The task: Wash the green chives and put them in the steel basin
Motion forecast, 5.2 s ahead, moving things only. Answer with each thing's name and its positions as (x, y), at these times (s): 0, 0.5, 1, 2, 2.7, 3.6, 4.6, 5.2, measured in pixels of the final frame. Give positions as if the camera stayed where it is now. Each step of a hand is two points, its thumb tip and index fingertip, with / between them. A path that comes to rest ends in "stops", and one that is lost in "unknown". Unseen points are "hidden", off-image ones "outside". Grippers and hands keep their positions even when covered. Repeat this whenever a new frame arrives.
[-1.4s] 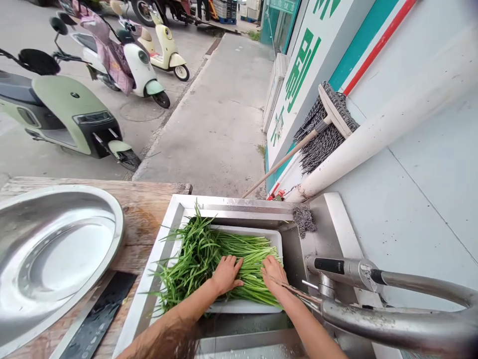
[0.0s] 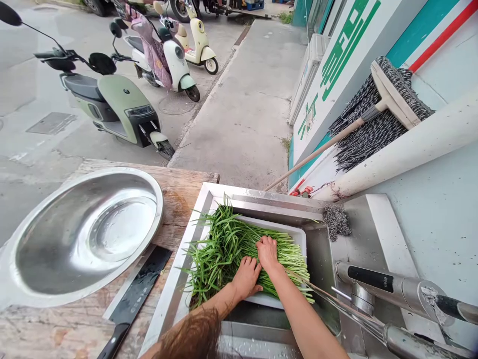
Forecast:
left hand: (263, 290)/(262, 264) (264, 289)/(264, 260) (263, 288)/(263, 259) (262, 287)/(264, 259) (265, 266)/(265, 254) (266, 234)/(267, 235) (273, 252)/(273, 237) (281, 252)/(271, 242)
right hand: (261, 245)/(258, 246) (271, 244)/(267, 242) (267, 249)/(266, 250) (270, 248)/(268, 250) (266, 242)/(262, 232) (273, 240)/(269, 234) (297, 220)/(291, 215) (300, 249)/(296, 244)

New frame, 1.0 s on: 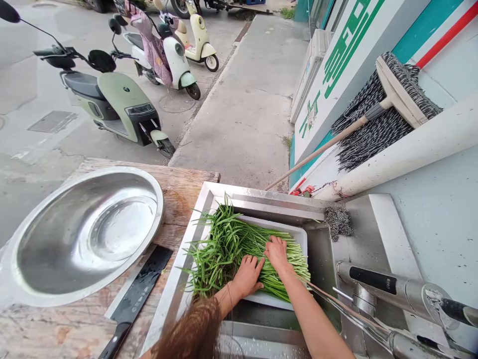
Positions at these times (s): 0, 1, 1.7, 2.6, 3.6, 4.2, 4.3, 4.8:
left hand: (263, 287)/(264, 259) (262, 287)/(264, 259) (265, 265)/(265, 254) (266, 234)/(267, 234) (273, 252)/(274, 237) (281, 252)/(271, 241) (279, 259)/(271, 242) (273, 261)/(265, 254)
right hand: (267, 249)/(266, 250) (270, 247)/(268, 250) (266, 241)/(262, 232) (273, 240)/(269, 233) (298, 221)/(292, 215) (300, 249)/(296, 244) (302, 247)/(298, 242) (299, 256)/(295, 252)

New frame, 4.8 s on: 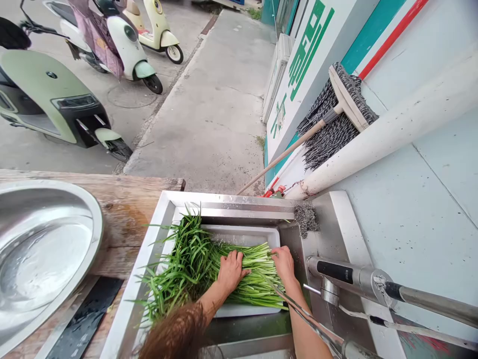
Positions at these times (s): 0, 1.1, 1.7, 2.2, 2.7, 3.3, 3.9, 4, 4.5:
left hand: (249, 266)/(241, 260) (248, 264)/(243, 254) (253, 309)/(250, 269) (251, 273)/(249, 245) (255, 250)/(251, 235) (253, 256)/(253, 240) (252, 254)/(252, 240) (252, 254)/(252, 240) (254, 258)/(252, 241)
right hand: (275, 256)/(271, 252) (279, 211)/(283, 199) (249, 249)/(252, 245) (259, 237)/(261, 240) (267, 288)/(264, 290) (273, 259)/(273, 256) (277, 252)/(274, 254) (282, 252)/(278, 253) (279, 233)/(286, 220)

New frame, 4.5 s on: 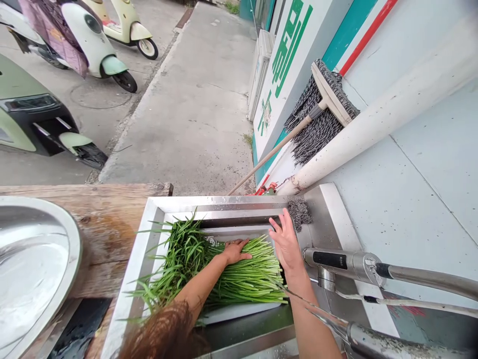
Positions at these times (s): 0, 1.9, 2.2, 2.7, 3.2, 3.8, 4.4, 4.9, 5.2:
bunch of green chives: (215, 273) hidden (217, 258) (216, 264) (200, 283) (203, 278) (204, 278) (211, 276) (211, 279)

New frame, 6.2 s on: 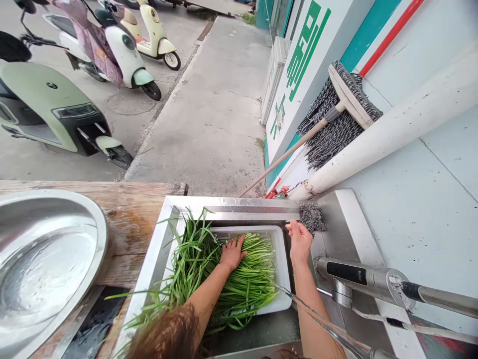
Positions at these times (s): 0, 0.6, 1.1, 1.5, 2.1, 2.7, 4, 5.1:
bunch of green chives: (218, 279) (221, 280) (220, 284) (220, 285) (231, 281) (225, 281) (222, 266) (239, 269)
left hand: (243, 252)/(243, 236) (258, 268)/(250, 258) (257, 268)/(250, 248) (261, 288)/(256, 255) (259, 259)/(252, 247) (264, 290)/(255, 279) (236, 246)/(248, 237) (255, 274)/(262, 252)
right hand: (291, 221)/(287, 224) (262, 238)/(259, 239) (258, 244)/(259, 240) (265, 257)/(264, 249) (277, 257)/(273, 254) (276, 263)/(273, 260) (263, 253)/(266, 240) unknown

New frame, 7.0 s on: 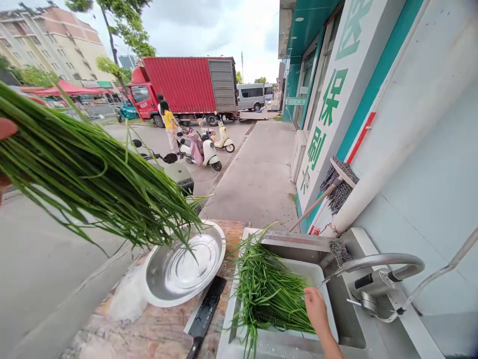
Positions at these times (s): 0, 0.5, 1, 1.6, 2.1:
bunch of green chives: (153, 205) (172, 265) stops
bunch of green chives: (270, 293) (270, 293) (269, 287) (264, 296) (265, 301)
right hand: (307, 298)/(304, 294) (307, 305)/(303, 303) (318, 305)/(314, 303) (308, 284)/(305, 278) (301, 290)/(302, 290)

